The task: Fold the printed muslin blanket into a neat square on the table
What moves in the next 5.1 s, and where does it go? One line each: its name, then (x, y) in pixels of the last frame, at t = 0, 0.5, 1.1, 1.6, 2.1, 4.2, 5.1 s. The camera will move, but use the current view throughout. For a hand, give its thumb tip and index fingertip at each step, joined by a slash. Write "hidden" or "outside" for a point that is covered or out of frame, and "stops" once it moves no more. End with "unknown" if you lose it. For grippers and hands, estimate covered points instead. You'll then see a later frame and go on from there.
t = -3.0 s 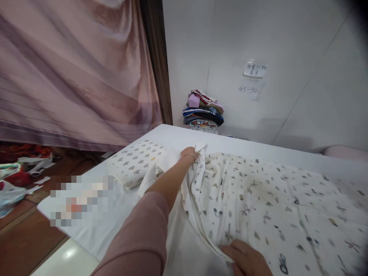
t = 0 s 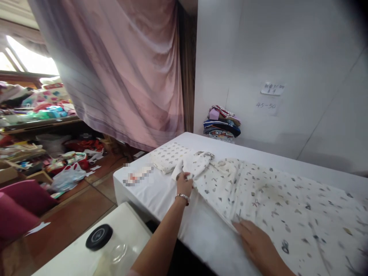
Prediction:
white printed muslin blanket: (265, 201) (255, 195) (249, 191) (251, 190) (244, 189) (237, 191) (248, 191)
left hand: (191, 182)/(189, 177) (194, 183)/(191, 177) (193, 168)/(188, 161) (203, 156)/(202, 154) (174, 148)/(172, 153) (176, 157)/(173, 153) (180, 176)/(184, 173)
right hand: (243, 235)/(232, 226) (207, 200)/(202, 192) (197, 198)/(196, 201) (194, 208)/(193, 210) (196, 207)/(194, 209) (198, 222)/(189, 215) (206, 180)/(206, 180)

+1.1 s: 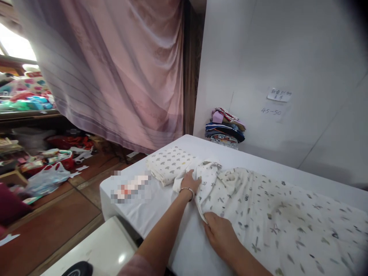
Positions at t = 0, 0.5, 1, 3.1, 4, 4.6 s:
white printed muslin blanket: (273, 216) (274, 214) (265, 212) (262, 219) (285, 226) (290, 229)
left hand: (199, 180)/(192, 170) (209, 164)/(208, 162) (176, 154)/(175, 159) (181, 167)/(177, 162) (189, 196)/(192, 190) (205, 215)/(208, 200)
right hand: (207, 222)/(205, 226) (204, 235)/(202, 237) (206, 234)/(203, 237) (211, 259)/(199, 247) (222, 202)/(220, 201) (211, 213)/(208, 207)

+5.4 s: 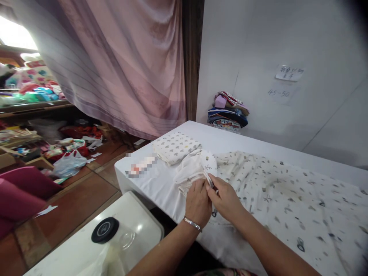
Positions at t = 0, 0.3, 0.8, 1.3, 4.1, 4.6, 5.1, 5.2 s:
white printed muslin blanket: (282, 198) (282, 200) (277, 196) (279, 198) hidden (223, 173) (207, 165) (206, 165)
left hand: (210, 192)/(213, 185) (212, 193)/(215, 184) (211, 182)/(213, 182) (206, 180)/(207, 181) unknown

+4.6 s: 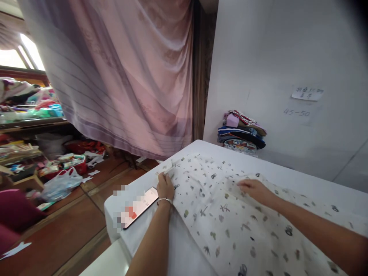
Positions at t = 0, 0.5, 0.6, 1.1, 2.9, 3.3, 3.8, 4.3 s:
white printed muslin blanket: (259, 226) (230, 208) (229, 208) (243, 216) (232, 200) (218, 196) (213, 207) (210, 206)
left hand: (167, 176)/(167, 173) (170, 176)/(169, 174) (170, 176)/(169, 174) (169, 176)/(168, 174) (155, 176)/(155, 176) (150, 176)/(151, 176) stops
right hand: (241, 186)/(237, 188) (210, 156)/(210, 159) (211, 157)/(212, 161) (225, 172)/(221, 171) (218, 117)/(218, 117) (202, 124)/(203, 120) (180, 161)/(177, 160) (178, 164)/(176, 163)

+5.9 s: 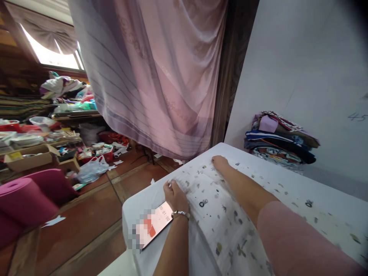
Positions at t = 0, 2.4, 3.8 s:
white printed muslin blanket: (241, 226) outside hidden
left hand: (172, 181)/(172, 181) outside/(339, 167) unknown

